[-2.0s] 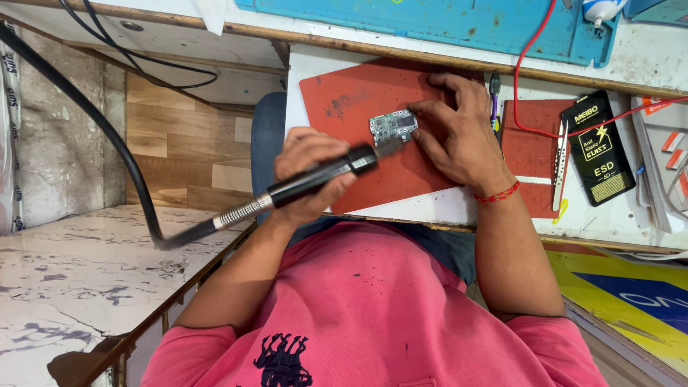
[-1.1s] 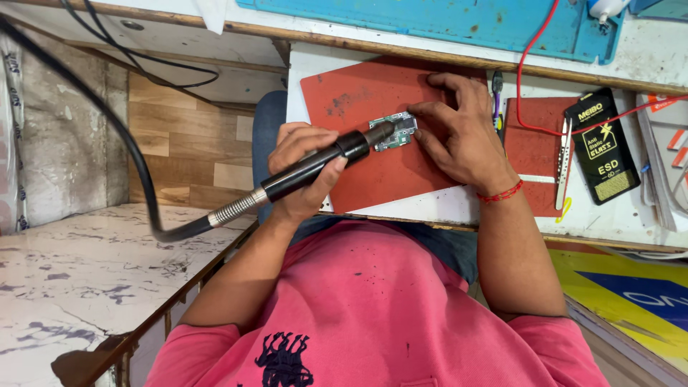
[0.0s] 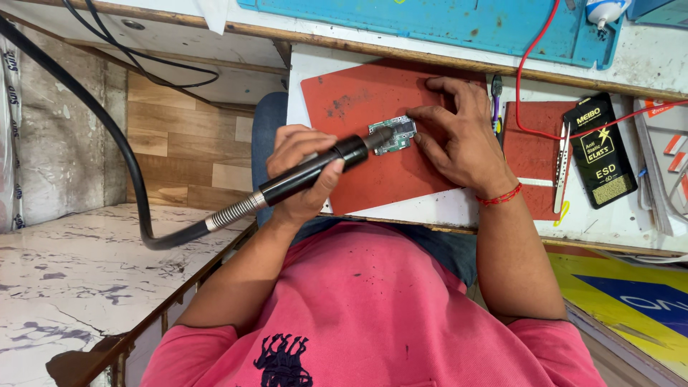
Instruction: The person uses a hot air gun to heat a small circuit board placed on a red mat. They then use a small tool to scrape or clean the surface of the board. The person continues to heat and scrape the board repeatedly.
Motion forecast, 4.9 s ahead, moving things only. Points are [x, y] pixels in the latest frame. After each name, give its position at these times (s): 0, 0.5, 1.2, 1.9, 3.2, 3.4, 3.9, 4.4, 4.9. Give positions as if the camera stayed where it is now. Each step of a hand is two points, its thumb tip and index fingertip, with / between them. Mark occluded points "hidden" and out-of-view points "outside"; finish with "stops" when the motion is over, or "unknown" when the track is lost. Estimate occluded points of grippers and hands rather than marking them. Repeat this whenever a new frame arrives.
black hot air gun: [310, 172] [301, 173] [296, 175] [297, 170] [315, 180] [315, 178] [317, 181] [314, 179] [312, 177]
left hand: [343, 160]/[331, 142] [334, 165]/[323, 146] [333, 167]/[317, 144] [330, 163]/[313, 140] [350, 179]/[341, 156] [350, 174]/[340, 151] [353, 180]/[343, 157] [352, 179]/[342, 156] [346, 173]/[337, 152]
right hand: [418, 138]/[411, 112] [407, 152]/[404, 114] [419, 136]/[409, 104] [422, 131]/[415, 103] [419, 132]/[411, 107] [420, 132]/[412, 107] [419, 132]/[411, 107] [419, 133]/[410, 109] [406, 150]/[406, 109]

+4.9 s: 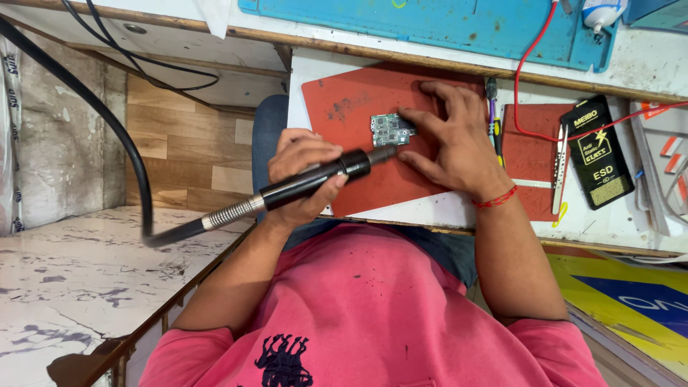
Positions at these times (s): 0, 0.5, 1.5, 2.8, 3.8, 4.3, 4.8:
black hot air gun: [312, 181] [307, 184] [314, 182] [317, 188] [303, 182] [298, 176] [305, 181]
left hand: [346, 177]/[336, 156] [342, 178]/[330, 155] [339, 175]/[327, 155] [348, 183]/[337, 159] [327, 165]/[318, 153] [323, 161]/[312, 144] [336, 175]/[324, 153]
right hand: [405, 154]/[404, 113] [407, 145]/[407, 110] [418, 149]/[414, 117] [417, 148]/[412, 122] [418, 141]/[415, 118] [410, 148]/[413, 112] [414, 146]/[412, 111]

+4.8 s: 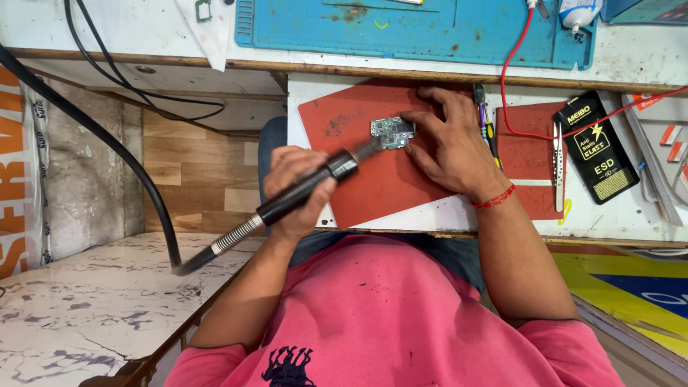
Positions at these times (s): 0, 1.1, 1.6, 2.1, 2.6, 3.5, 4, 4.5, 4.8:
black hot air gun: [305, 189] [302, 198] outside outside outside stops
small green circuit board: [392, 132] [378, 132] [378, 132] [378, 132] [401, 129] [396, 132] [400, 135] [394, 134] [394, 134]
purple toothbrush: [483, 121] [483, 121] [483, 121] [457, 136] [418, 154] [422, 121] [399, 151] [390, 153] [404, 137]
left hand: [336, 182]/[324, 161] [355, 194]/[335, 155] [123, 83]/[144, 60] outside [393, 154]/[379, 114] [387, 157]/[373, 121] [388, 160]/[371, 124] [387, 162]/[378, 165] [393, 385]/[397, 386]
right hand: [411, 149]/[406, 115] [362, 188]/[345, 149] [439, 150]/[461, 116] [455, 161]/[473, 137] [444, 192]/[429, 157] [438, 178]/[417, 145] [434, 186]/[411, 149] [425, 183]/[403, 150] [427, 171]/[413, 143]

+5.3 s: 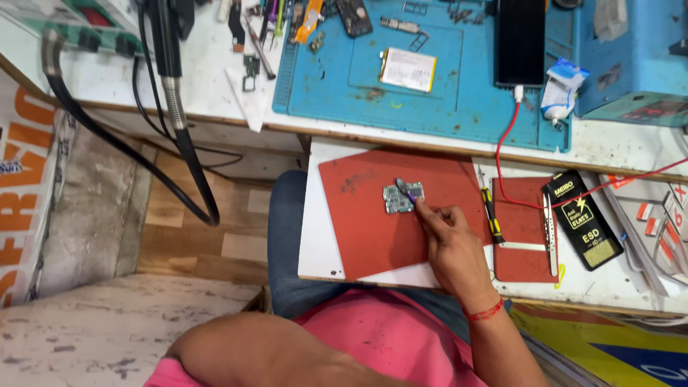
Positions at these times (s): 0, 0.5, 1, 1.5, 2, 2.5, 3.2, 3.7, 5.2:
purple toothbrush: [415, 201] [417, 212] [415, 203] [413, 206] [414, 206] [414, 207] [404, 211] [421, 202] [400, 209]
left hand: outside [431, 224]/[417, 206] [398, 216]/[390, 187] [398, 217]/[387, 188] [398, 215]/[385, 189] [397, 218]/[384, 190] [391, 211]/[382, 183] [392, 210]/[380, 185] [391, 210]/[386, 165]

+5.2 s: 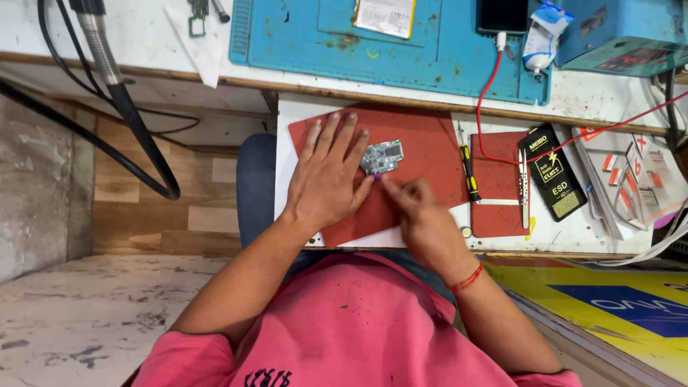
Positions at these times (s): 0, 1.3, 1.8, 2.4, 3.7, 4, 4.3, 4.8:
purple toothbrush: [380, 178] [404, 153] [389, 174] [405, 165] [412, 156] [386, 182] [395, 171] [405, 165]
left hand: [370, 180]/[363, 131] [375, 180]/[361, 146] [366, 176]/[358, 145] [370, 181]/[357, 147] [372, 182]/[358, 155] [373, 186]/[359, 155] [372, 187]/[357, 154] [371, 190]/[356, 161]
right hand: [415, 206]/[394, 173] [421, 191]/[403, 160] [420, 197]/[399, 166] [421, 206]/[402, 172] [424, 197]/[404, 166] [418, 209]/[396, 173] [416, 206]/[392, 169] [422, 212]/[401, 180]

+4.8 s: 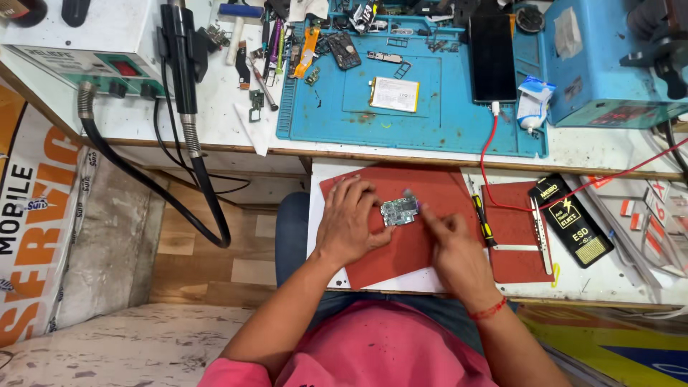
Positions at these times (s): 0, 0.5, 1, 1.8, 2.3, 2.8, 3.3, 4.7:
purple toothbrush: [419, 209] [419, 211] [398, 225] [421, 206] [401, 216] [426, 207] [423, 216] [414, 221]

